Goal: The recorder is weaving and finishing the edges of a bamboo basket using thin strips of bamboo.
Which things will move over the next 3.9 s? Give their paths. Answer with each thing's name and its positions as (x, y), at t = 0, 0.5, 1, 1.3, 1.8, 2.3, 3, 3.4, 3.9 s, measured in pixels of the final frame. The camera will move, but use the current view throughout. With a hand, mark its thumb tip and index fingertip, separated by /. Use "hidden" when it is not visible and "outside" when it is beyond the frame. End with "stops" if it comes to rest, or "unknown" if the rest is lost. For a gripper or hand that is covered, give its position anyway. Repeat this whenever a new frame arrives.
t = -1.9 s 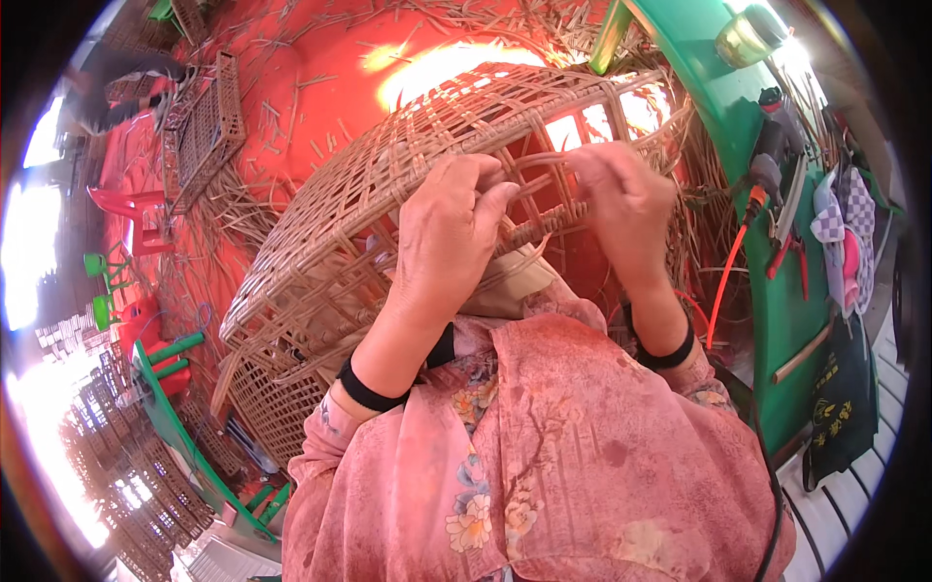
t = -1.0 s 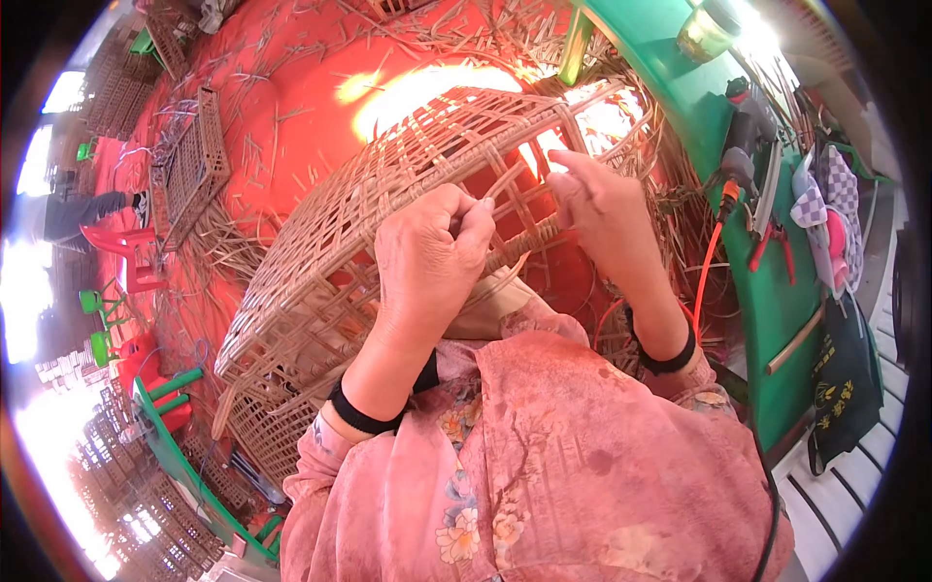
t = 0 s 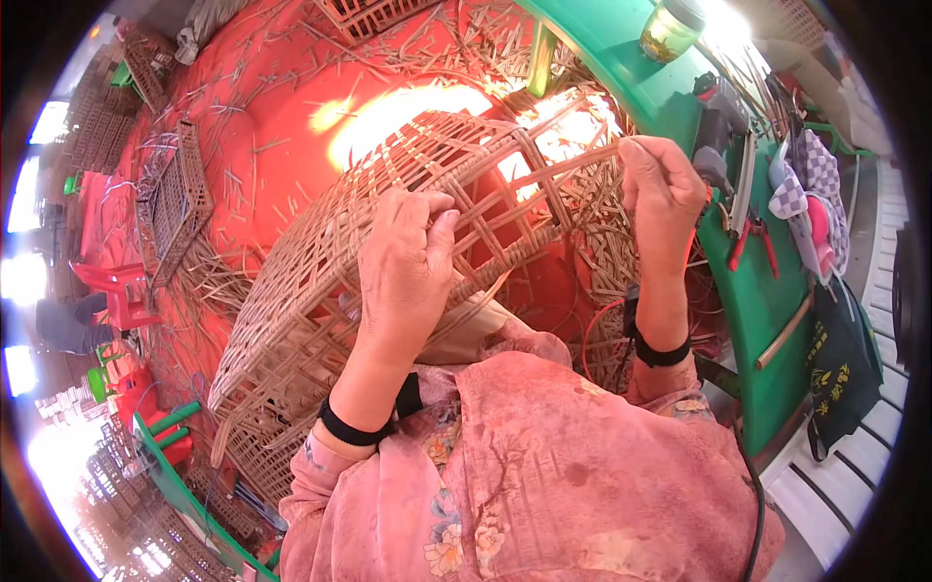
woven bamboo basket: (382, 244) (382, 247) (376, 258) (328, 317) (321, 322) (326, 309) (290, 255) (334, 178) (257, 248)
thin bamboo strip: (532, 178) (559, 166) (545, 163) (536, 195) (595, 110) hidden hidden hidden hidden
long thin bamboo strip: (473, 311) (473, 311) (473, 311) (473, 311) (473, 311) (473, 311) (473, 311) (473, 311) (328, 285)
left hand: (449, 217)/(446, 208) (440, 206)/(436, 201) (389, 237)/(388, 230) (298, 347)/(288, 345) (255, 420)/(246, 422) (246, 419)/(252, 387) (231, 402)/(229, 386) (207, 391)/(214, 385) (213, 354)/(206, 353)
right hand: (617, 144)/(615, 145) (692, 128)/(687, 127) (557, 159)/(552, 147) (566, 135)/(567, 129) (706, 65)/(709, 82) (574, 151)/(588, 161) (519, 40)/(496, 54) (514, 49)/(491, 63) (500, 41)/(482, 52)

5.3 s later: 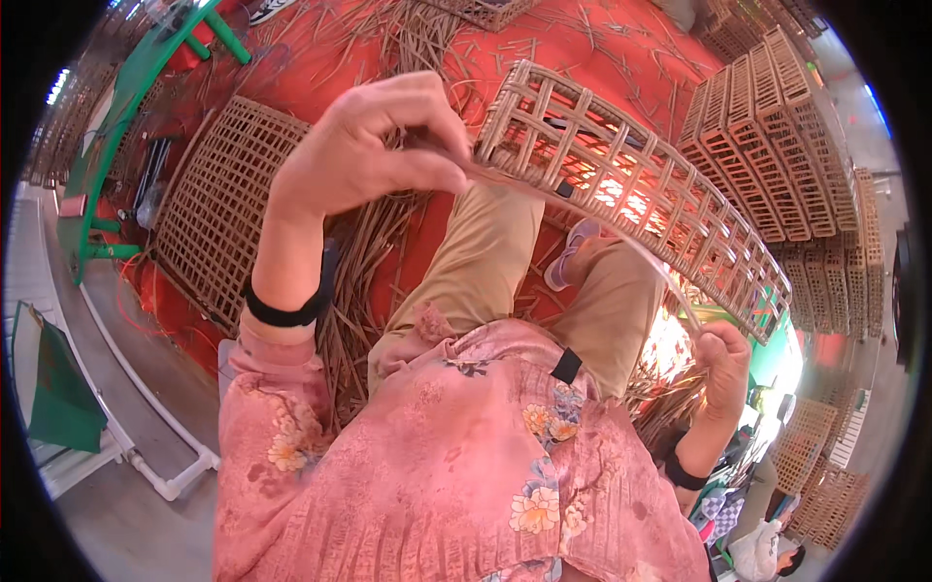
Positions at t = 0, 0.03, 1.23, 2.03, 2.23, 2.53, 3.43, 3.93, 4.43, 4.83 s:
woven bamboo basket: (641, 186) (641, 186) (641, 186) (648, 181) (647, 184) (650, 187) (668, 206) (670, 201) (658, 207) (633, 259)
long thin bamboo strip: (553, 199) (553, 200) (276, 181) (298, 121) (357, 121) (268, 161) (292, 158) (311, 154) (316, 128) (255, 164)
left hand: (462, 145)/(447, 138) (458, 149)/(444, 142) (147, 224)/(122, 208) (472, 140)/(455, 150) (471, 147)/(455, 157) (498, 143)/(494, 125) (538, 155)/(548, 150) (566, 185)/(558, 183) (532, 186)/(512, 186) (501, 234)/(487, 232)
right hand: (704, 333)/(698, 333) (706, 334)/(701, 334) (519, 257)/(521, 264) (521, 166)/(532, 163) (526, 164)/(532, 175) (559, 181)/(557, 190) (646, 240)/(637, 233) (615, 224)/(617, 201) (567, 234)/(576, 218) (532, 271)/(531, 257)

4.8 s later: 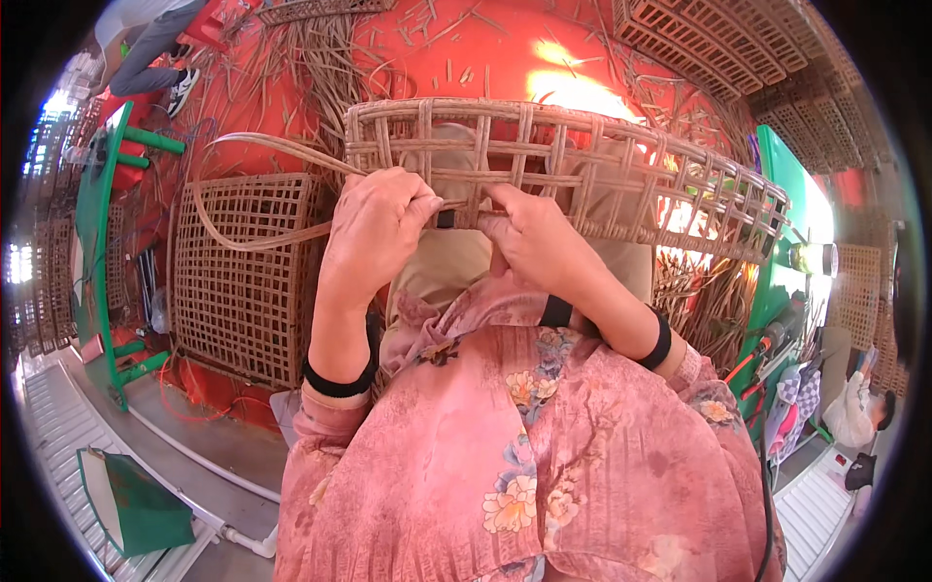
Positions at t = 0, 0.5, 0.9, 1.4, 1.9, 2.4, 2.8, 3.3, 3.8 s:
woven bamboo basket: (565, 167) (563, 197) (568, 198) (577, 204) (583, 199) (601, 203) (612, 199) (646, 210) (660, 207)
long thin bamboo strip: (218, 240) (287, 326) (273, 333) (285, 298) (303, 291) (343, 283) (390, 274) (556, 264) (597, 264)
left hand: (433, 202)/(420, 205) (517, 259)/(515, 248) (482, 238)/(471, 239) (572, 258)/(573, 247) (553, 241)/(546, 238) (616, 262)/(618, 253) (604, 253)/(602, 235) (655, 258)/(657, 251) (650, 257)/(655, 240)
right hand: (484, 222)/(482, 207) (559, 276)/(553, 278) (527, 246)/(534, 236) (608, 283)/(605, 283) (584, 251)/(583, 243) (665, 279)/(660, 270) (632, 249)/(624, 246) (703, 274)/(691, 264) (679, 254)/(672, 261)

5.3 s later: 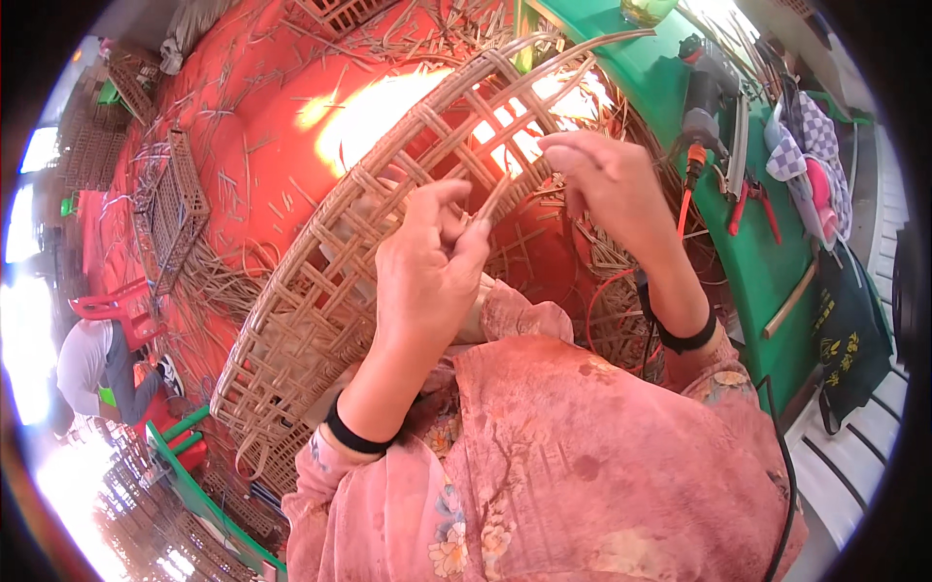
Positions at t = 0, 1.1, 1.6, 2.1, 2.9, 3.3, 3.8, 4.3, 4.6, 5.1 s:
woven bamboo basket: (371, 233) (402, 232) (313, 312) (222, 294) (199, 246) (221, 225) (246, 249) (262, 238) (264, 241) (281, 219)
long thin bamboo strip: (488, 207) (598, 117) (402, 306) hidden hidden hidden hidden hidden hidden hidden
left hand: (481, 224)/(469, 196) (275, 361)/(267, 357) (297, 419)/(276, 406) (232, 368)/(213, 367) (219, 328)/(181, 320) (231, 301)/(208, 293) (266, 326)/(238, 315) (280, 304)/(267, 287) (290, 305)/(259, 291) (314, 276)/(303, 255)
right hand: (550, 154)/(541, 154) (726, 56)/(725, 53) (363, 353)/(333, 343) (240, 353)/(219, 354) (230, 278)/(200, 274) (233, 281)/(216, 278) (289, 273)/(265, 269) (295, 290)/(275, 284) (325, 250)/(298, 246) (338, 248)/(318, 246)

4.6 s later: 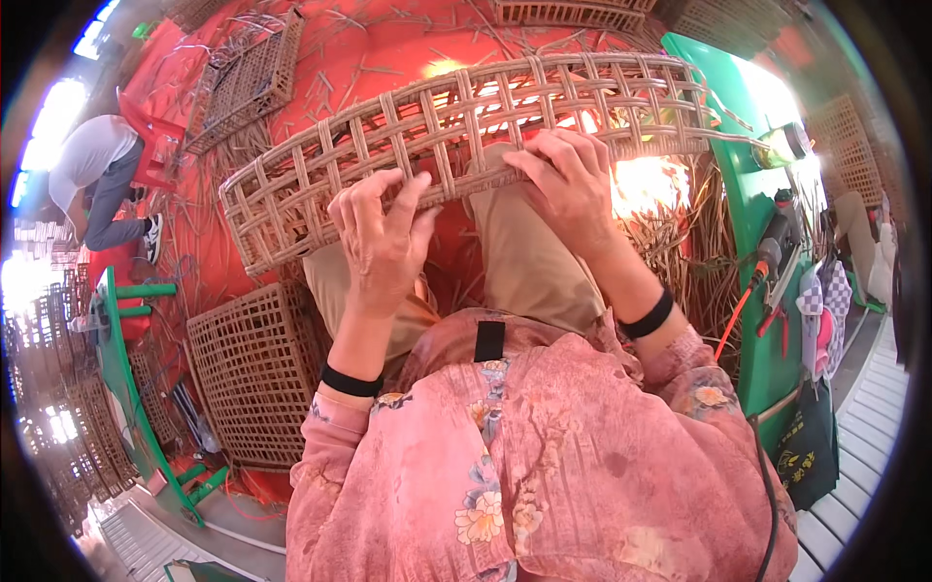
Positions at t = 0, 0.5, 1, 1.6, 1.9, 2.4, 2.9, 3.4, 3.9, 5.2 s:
woven bamboo basket: (463, 134) (490, 129) (489, 135) (517, 133) (511, 138) (525, 141) (540, 135) (470, 159) (449, 141) (419, 100)
left hand: (428, 209)/(425, 173) (475, 197)/(493, 171) (540, 204)/(557, 162) (551, 195)/(558, 163) (548, 197)/(556, 160) (619, 197)/(643, 161) (621, 186)/(640, 163) (633, 192)/(644, 170) (650, 177)/(652, 159) (251, 181)/(241, 159)
right hand: (517, 181)/(503, 160) (524, 187)/(514, 173) (592, 177)/(590, 149) (594, 181)/(594, 165) (626, 182)/(640, 158) (656, 178)/(667, 159) (649, 177)/(663, 160) (651, 176)/(661, 162) (665, 162)/(670, 147) (643, 104)/(646, 91)

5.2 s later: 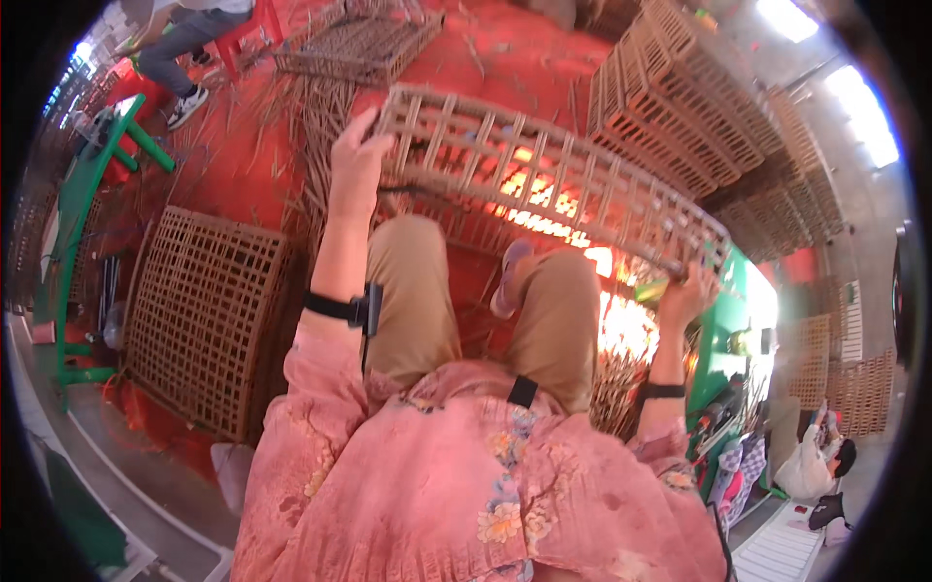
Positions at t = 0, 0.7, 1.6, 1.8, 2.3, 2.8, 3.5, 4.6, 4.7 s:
woven bamboo basket: (553, 182) (375, 86) (296, 139) (289, 151) (298, 141) (392, 87) (575, 252) (496, 237) (497, 246)
left hand: (385, 134)/(383, 108) (485, 1)/outside (530, 172)/(518, 127) (537, 202)/(526, 157) (407, 237)/(386, 208) (298, 193)/(228, 188) (538, 228)/(554, 217) (432, 251)/(418, 249) (434, 251)/(422, 243)
right hand: (677, 273)/(686, 265) (529, 197)/(547, 181) (332, 161)/(309, 99) (283, 171)/(242, 143) (285, 154)/(239, 132) (525, 103)/(516, 54) (629, 322)/(634, 319) (559, 306)/(560, 304) (560, 312)/(562, 308)

